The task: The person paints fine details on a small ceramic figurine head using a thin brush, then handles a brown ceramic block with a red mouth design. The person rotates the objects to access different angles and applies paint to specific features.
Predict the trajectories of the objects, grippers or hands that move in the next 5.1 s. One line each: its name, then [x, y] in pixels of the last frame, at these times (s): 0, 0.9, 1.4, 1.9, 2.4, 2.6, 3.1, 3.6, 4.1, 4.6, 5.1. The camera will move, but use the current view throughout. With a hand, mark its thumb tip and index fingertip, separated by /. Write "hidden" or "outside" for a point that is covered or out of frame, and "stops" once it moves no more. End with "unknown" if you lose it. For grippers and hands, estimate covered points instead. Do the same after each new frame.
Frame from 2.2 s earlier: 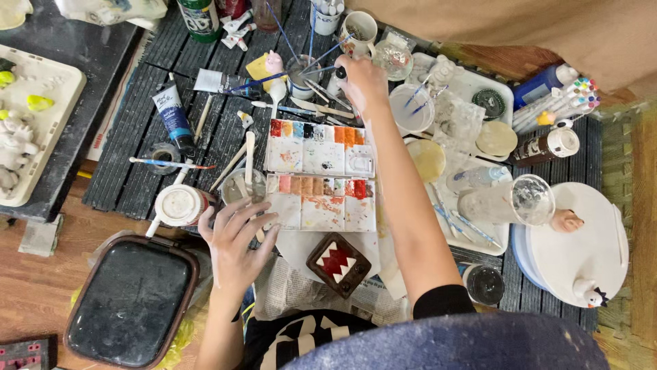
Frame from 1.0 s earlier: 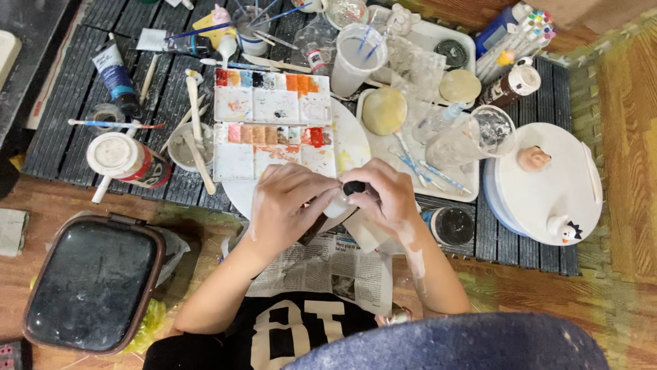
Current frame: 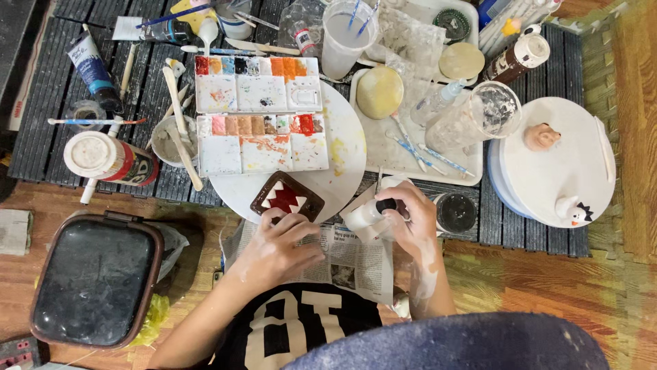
small white bottle: [362, 216] [340, 233] [334, 222] [333, 214] [287, 216] [211, 198] [180, 201] [188, 199] [318, 233] [327, 232] [355, 204]
black bottle cap: [386, 206] [373, 222] [353, 217] [331, 212] [308, 207] [206, 180] [154, 186] [179, 191] [257, 195] [324, 198] [383, 201]
brown ceramic block with red mouth: [287, 200] [287, 200] [287, 200] [287, 200] [287, 200] [287, 200] [263, 197] [238, 170] [238, 173] [238, 173] [251, 184]
white folding paint palette: [261, 114] [261, 114] [261, 114] [261, 114] [261, 114] [261, 114] [275, 106] [302, 110] stops
left hand: [317, 261]/[314, 255] [352, 251]/[345, 219] [340, 236]/[338, 204] [335, 228]/[336, 197] [301, 225]/[290, 194] [226, 198]/[211, 178] [178, 202]/[175, 178] [207, 184]/[187, 182] [322, 247]/[314, 212] [339, 246]/[336, 191] [285, 204]/[209, 180]
right hand: [380, 209]/[382, 194] [353, 217]/[367, 219] [360, 225]/[355, 217] [352, 213]/[355, 206] [354, 181]/[351, 174] [352, 183]/[344, 173] [331, 214]/[329, 206] [341, 205]/[342, 194] [325, 231]/[332, 221] [341, 211]/[340, 217] [370, 189]/[375, 191]

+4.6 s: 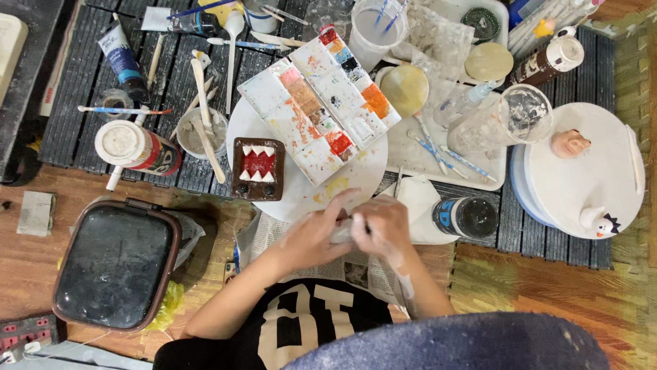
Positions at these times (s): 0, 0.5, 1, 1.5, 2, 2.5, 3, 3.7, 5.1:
small white bottle: [343, 231] [372, 204] [364, 200] [360, 202] [361, 200] [357, 203] [359, 201] [358, 231] [341, 238]
black bottle cap: [341, 197] [401, 203] [397, 195] [394, 194] [387, 184] [384, 186] [386, 187] hidden hidden
brown ceramic block with red mouth: [258, 169] [269, 179] [250, 198] [250, 211] [260, 199] [269, 174] [273, 181] stops
left hand: [354, 246]/[354, 190] [302, 200]/[229, 173] [265, 214]/[178, 185] [216, 187]/[256, 151] [266, 181]/[254, 161] [288, 151]/[254, 138] [363, 229]/[342, 180] [367, 228]/[366, 242] [350, 226]/[344, 251]
right hand: [357, 211]/[357, 217] [389, 190]/[394, 192] [388, 184]/[389, 189] [384, 185]/[385, 188] [384, 178]/[381, 180] [378, 180]/[377, 182] [387, 182]/[379, 186] [382, 207]/[385, 215] [360, 225]/[369, 210]

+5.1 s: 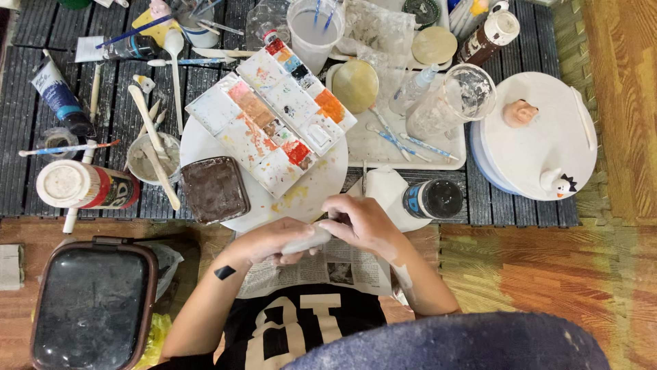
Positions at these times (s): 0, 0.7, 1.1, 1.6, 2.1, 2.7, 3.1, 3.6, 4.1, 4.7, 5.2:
small white bottle: [307, 239] [317, 219] [325, 212] [317, 224] [313, 225] [314, 210] [314, 211] [311, 207] [322, 215] [308, 210] [309, 210]
black bottle cap: hidden [346, 207] [346, 200] [339, 203] [338, 206] [333, 193] [331, 193] [323, 187] [345, 199] [360, 190] [342, 191]
left hand: [313, 226]/[314, 251] [325, 235]/[328, 237] [331, 222]/[338, 215] [320, 223]/[335, 226] [315, 221]/[330, 233] [319, 220]/[327, 216] [325, 222]/[325, 202] [318, 216]/[322, 204] [332, 233]/[329, 206] [325, 225]/[319, 202] [330, 210]/[325, 197]
right hand: [322, 223]/[329, 207] [331, 203]/[334, 201] [335, 199]/[339, 191] [343, 215]/[337, 206] [345, 217]/[335, 198] [335, 212]/[346, 191] [336, 204]/[339, 198] [343, 202]/[342, 199] [340, 207]/[342, 192] [371, 194]/[357, 178] [343, 201]/[347, 184]

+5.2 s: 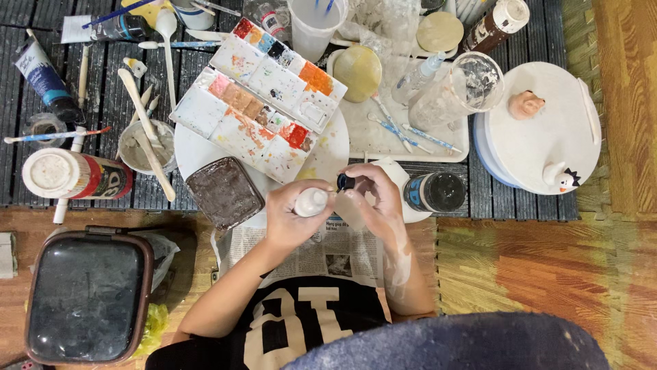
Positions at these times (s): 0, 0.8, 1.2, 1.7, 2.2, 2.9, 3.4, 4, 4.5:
small white bottle: [311, 202] [312, 205] [299, 198] [294, 198] [315, 226] [313, 216] [294, 204] [306, 229] [304, 229]
black bottle cap: [345, 182] [338, 189] [339, 191] [347, 193] [349, 194] [343, 202] [338, 206] [347, 197] [336, 188]
left hand: [332, 202]/[327, 189] [331, 206]/[326, 194] [320, 198]/[316, 189] [317, 192]/[312, 186] [333, 233]/[334, 217] [333, 214]/[328, 205] [319, 195]/[313, 189] [324, 240]/[327, 226] [328, 239]/[322, 228]
right hand: [346, 193]/[350, 174] [341, 200]/[343, 182] [342, 199]/[345, 186] [351, 202]/[349, 185] [354, 203]/[354, 186] [347, 212]/[346, 195] [346, 215]/[340, 199] [353, 204]/[347, 188] [339, 199]/[336, 180]

